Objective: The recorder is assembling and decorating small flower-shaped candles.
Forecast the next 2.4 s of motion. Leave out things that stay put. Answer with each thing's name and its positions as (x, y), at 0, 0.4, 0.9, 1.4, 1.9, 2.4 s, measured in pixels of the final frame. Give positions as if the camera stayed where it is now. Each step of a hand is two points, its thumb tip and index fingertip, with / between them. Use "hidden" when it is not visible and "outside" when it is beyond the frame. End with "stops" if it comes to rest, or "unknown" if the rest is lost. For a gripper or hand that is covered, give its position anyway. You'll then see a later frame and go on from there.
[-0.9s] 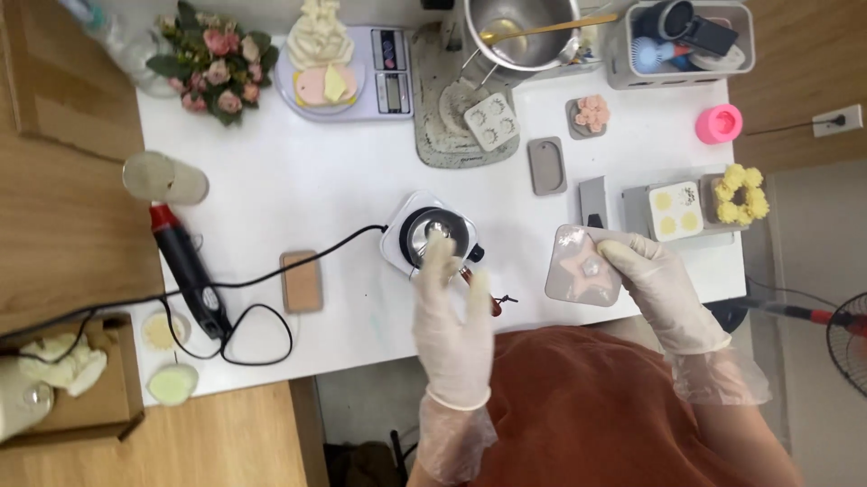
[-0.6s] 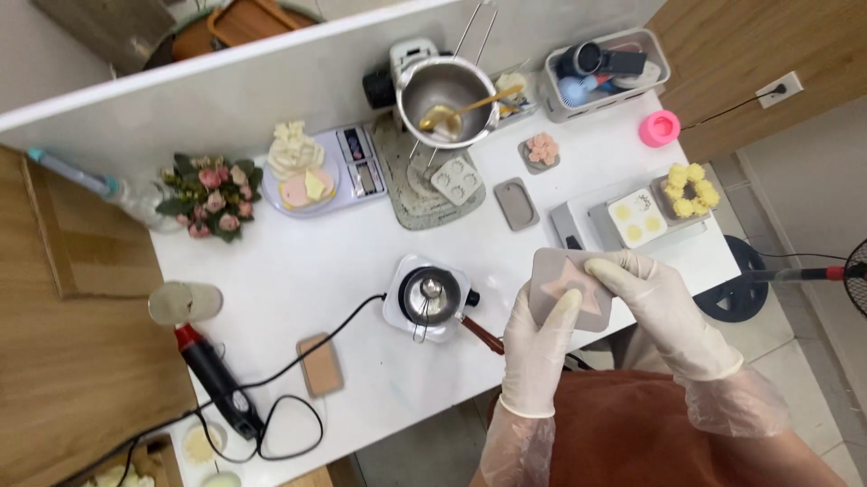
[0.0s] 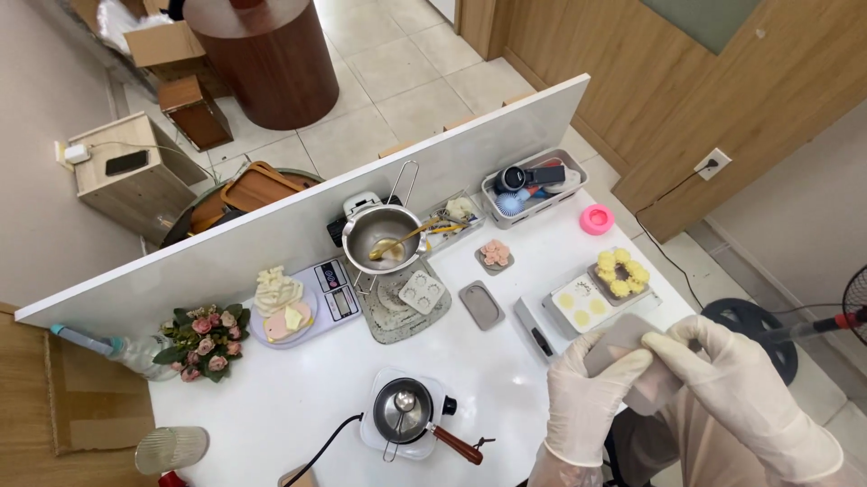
gray silicone star mold with pink wax: (637, 365) (722, 342) (818, 345) (803, 338) (775, 338) (770, 347)
left hand: (644, 356)/(625, 327) (730, 323)/(712, 303) (826, 303)/(822, 302) (850, 321)/(839, 310) (832, 317)/(820, 308) (781, 312)/(787, 315)
right hand: (652, 339)/(669, 351) (731, 315)/(720, 333) (830, 332)/(814, 354) (813, 332)/(792, 342) (773, 325)/(758, 334) (787, 329)/(766, 339)

